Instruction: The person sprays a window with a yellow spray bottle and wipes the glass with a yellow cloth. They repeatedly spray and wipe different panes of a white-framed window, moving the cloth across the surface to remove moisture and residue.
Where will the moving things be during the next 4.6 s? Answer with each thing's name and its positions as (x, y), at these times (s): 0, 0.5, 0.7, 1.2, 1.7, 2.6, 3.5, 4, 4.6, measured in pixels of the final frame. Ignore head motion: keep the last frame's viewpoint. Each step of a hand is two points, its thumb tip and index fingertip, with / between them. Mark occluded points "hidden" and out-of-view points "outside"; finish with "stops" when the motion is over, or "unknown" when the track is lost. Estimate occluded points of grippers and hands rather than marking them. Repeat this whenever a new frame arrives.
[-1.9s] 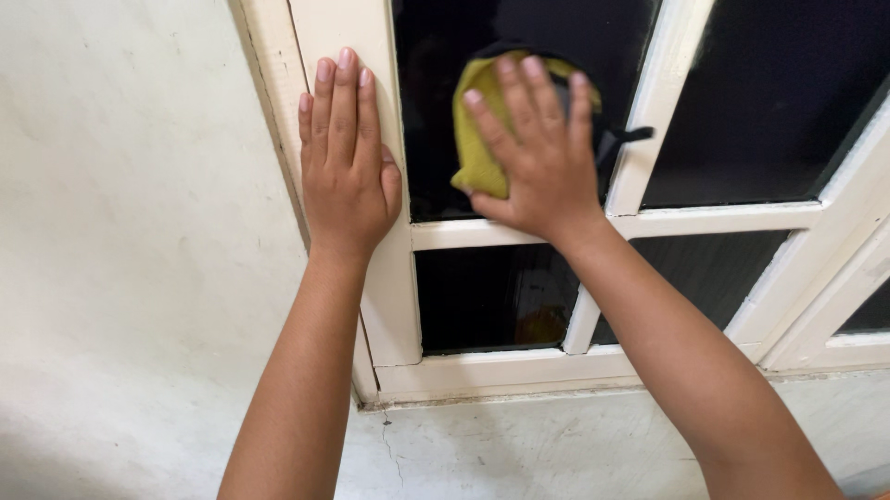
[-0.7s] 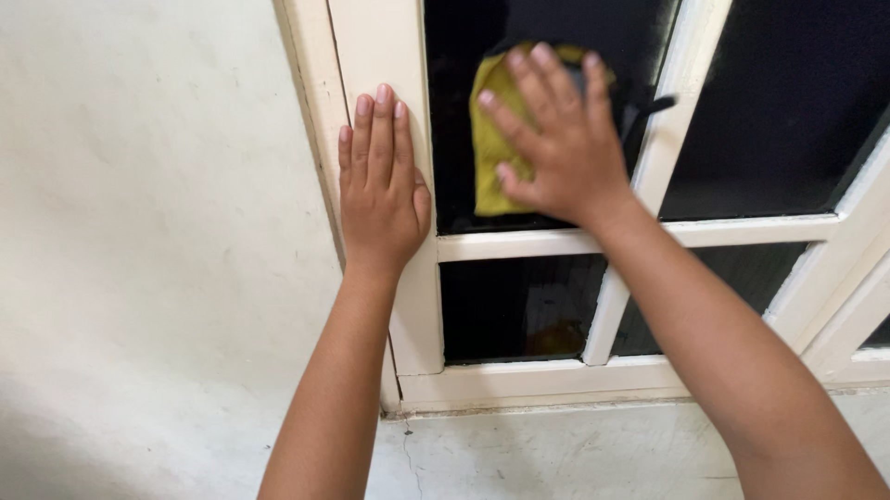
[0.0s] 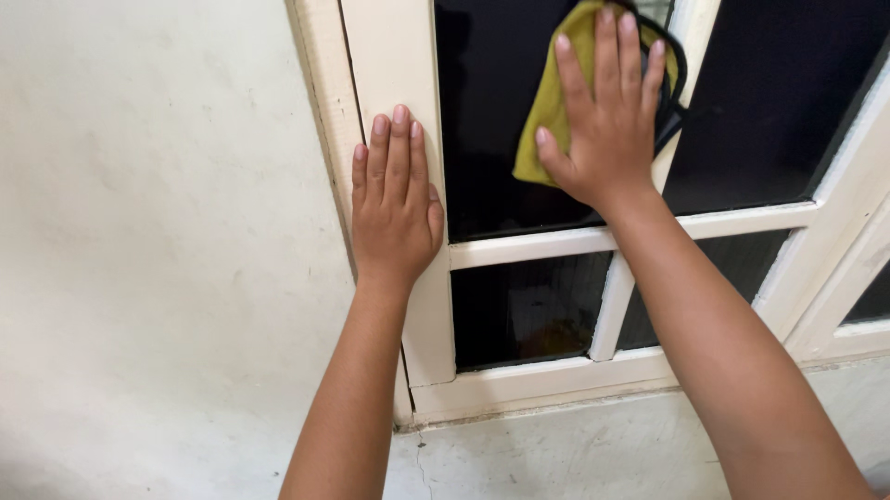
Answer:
yellow cloth with dark trim: (598, 92) (552, 162) (593, 91) (594, 128) (587, 157) (620, 125) (612, 143) (616, 143) (620, 125)
right hand: (538, 122)/(562, 38) (498, 194)/(494, 129) (533, 129)/(541, 47) (553, 158)/(559, 103) (534, 171)/(542, 120) (557, 134)/(582, 71) (567, 146)/(575, 107) (573, 154)/(586, 89) (571, 131)/(594, 55)

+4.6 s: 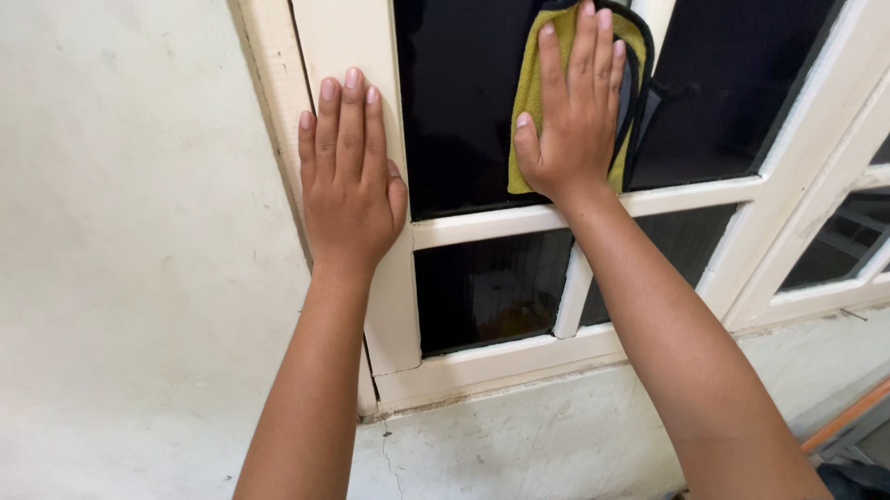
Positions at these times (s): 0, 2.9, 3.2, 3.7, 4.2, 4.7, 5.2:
yellow cloth with dark trim: (578, 97) hidden (470, 128) (472, 120) (486, 77) (543, 67) (563, 83)

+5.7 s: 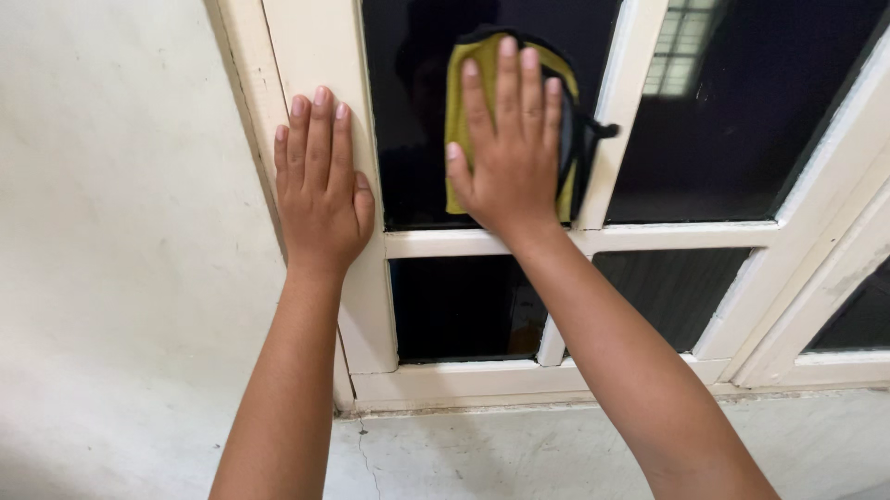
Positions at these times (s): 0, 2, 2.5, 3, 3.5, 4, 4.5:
yellow cloth with dark trim: (516, 125) (491, 69) (456, 55) (450, 13) outside outside outside
left hand: (342, 176)/(340, 106) (355, 112)/(341, 31) (346, 110)/(335, 32) (343, 111)/(331, 31) (349, 110)/(331, 26) (345, 93)/(336, 23) outside
right hand: (458, 133)/(476, 55) (448, 74)/outside (413, 67)/outside (393, 18)/outside outside outside outside

